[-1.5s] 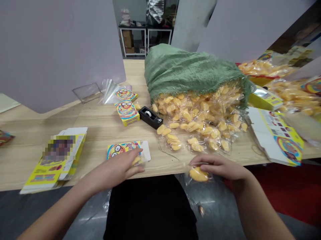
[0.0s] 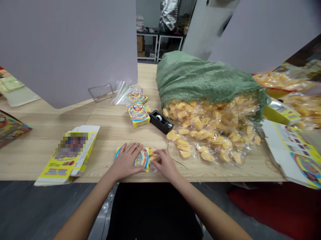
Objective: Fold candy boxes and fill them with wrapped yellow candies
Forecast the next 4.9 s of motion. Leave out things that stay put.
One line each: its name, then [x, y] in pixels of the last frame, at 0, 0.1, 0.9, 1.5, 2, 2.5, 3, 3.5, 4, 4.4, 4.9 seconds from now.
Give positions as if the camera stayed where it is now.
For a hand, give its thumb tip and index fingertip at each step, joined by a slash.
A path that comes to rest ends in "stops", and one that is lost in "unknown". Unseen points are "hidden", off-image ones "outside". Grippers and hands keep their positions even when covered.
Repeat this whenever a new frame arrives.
wrapped yellow candy: hidden hidden hidden hidden [187, 140] [182, 153] [166, 159] [166, 156] [161, 153] [166, 156] [155, 159]
wrapped yellow candy: hidden hidden hidden hidden [197, 139] [238, 130] [183, 140] [183, 141] [184, 148] [190, 146] [158, 167]
left hand: [145, 170]/[144, 146] [144, 170]/[144, 147] [145, 170]/[145, 147] [172, 141]/[169, 133] [193, 150]/[192, 130] [186, 146]/[187, 144] [165, 172]/[172, 165] [168, 158]/[167, 153] [169, 148]/[167, 151] [178, 160]/[169, 157] [141, 175]/[140, 149]
right hand: [154, 159]/[153, 154] [155, 158]/[153, 156] [158, 156]/[155, 154] [186, 144]/[183, 137] [201, 138]/[196, 135] [233, 132]/[234, 132] [186, 145]/[183, 139] [187, 145]/[184, 142] [182, 150]/[182, 144] [189, 147]/[189, 141] [157, 171]/[155, 157]

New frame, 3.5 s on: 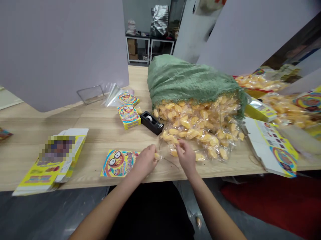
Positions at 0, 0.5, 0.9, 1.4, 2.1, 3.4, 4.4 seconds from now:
yellow cartoon candy box: [120, 163] [120, 163] [120, 163] [124, 164] [123, 163] [134, 161] [135, 163]
wrapped yellow candy: [157, 156] [150, 153] [156, 156] [146, 160] hidden hidden hidden
wrapped yellow candy: [173, 141] [173, 146] [179, 145] [149, 168] hidden hidden hidden
left hand: [159, 158]/[157, 153] [157, 148]/[157, 150] [167, 159]/[159, 156] [132, 177]/[131, 150] [134, 175]/[131, 151] [135, 160]/[130, 153] [132, 152]/[134, 154]
right hand: [176, 144]/[174, 142] [171, 149]/[171, 143] [178, 146]/[178, 140] [148, 172]/[146, 158] [137, 162]/[135, 161] [143, 163]/[138, 157] [142, 152]/[134, 149]

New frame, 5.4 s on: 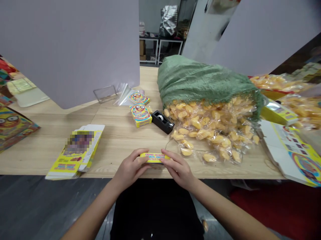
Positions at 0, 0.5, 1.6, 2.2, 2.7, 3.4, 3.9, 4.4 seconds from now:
yellow cartoon candy box: [155, 159] [145, 146] [145, 147] [145, 146] [147, 146] [148, 145] [142, 141] [142, 109]
yellow cartoon candy box: [75, 151] [75, 151] [75, 151] [75, 151] [75, 151] [75, 151] [75, 151] [95, 139]
black tape dispenser: [162, 122] [162, 120] [167, 130] stops
left hand: [147, 165]/[152, 157] [139, 150]/[146, 144] [140, 150]/[146, 143] [140, 149]/[146, 142] [139, 151]/[145, 147] [140, 151]/[147, 144] [108, 146]/[98, 137] [102, 158]/[103, 142]
right hand: [169, 166]/[162, 159] [168, 129]/[175, 116] [196, 146]/[195, 140] [179, 136]/[177, 142] [157, 150]/[158, 137] [152, 149]/[160, 135] [139, 135]/[137, 123] [149, 121]/[150, 118]

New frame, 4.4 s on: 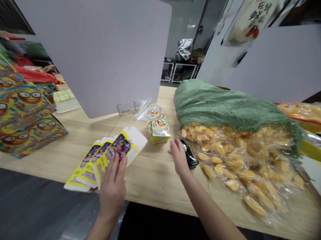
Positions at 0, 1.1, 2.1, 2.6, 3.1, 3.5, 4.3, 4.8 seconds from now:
yellow cartoon candy box: [118, 153] [182, 204] [174, 211] [176, 209] [174, 216] [178, 205] [171, 173] [172, 172]
left hand: [121, 174]/[126, 159] [183, 202]/[178, 184] [171, 183]/[164, 172] [175, 186]/[163, 171] [174, 188]/[174, 171] [169, 179]/[172, 176] [164, 173]/[169, 169] [165, 169]/[169, 167]
right hand: [170, 141]/[169, 137] [196, 188]/[201, 170] [189, 189]/[178, 173] [187, 191]/[177, 175] [189, 191]/[176, 179] [192, 189]/[189, 185] [197, 154]/[194, 158] [196, 171]/[191, 162]

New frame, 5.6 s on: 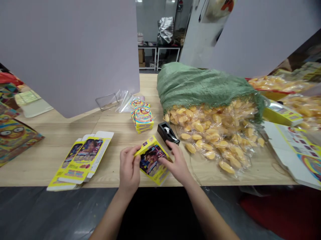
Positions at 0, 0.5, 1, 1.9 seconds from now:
yellow cartoon candy box: [153, 161] [145, 158] [144, 159] [142, 162]
wrapped yellow candy: hidden [192, 145] [199, 153] [165, 164]
wrapped yellow candy: hidden hidden [202, 142] [167, 155]
left hand: [137, 155]/[140, 145] [149, 164]/[151, 157] [193, 155]/[195, 154] [161, 179]/[157, 151]
right hand: [159, 157]/[163, 144] [186, 158]/[179, 151] [203, 145]/[200, 141] [167, 165]/[167, 152]

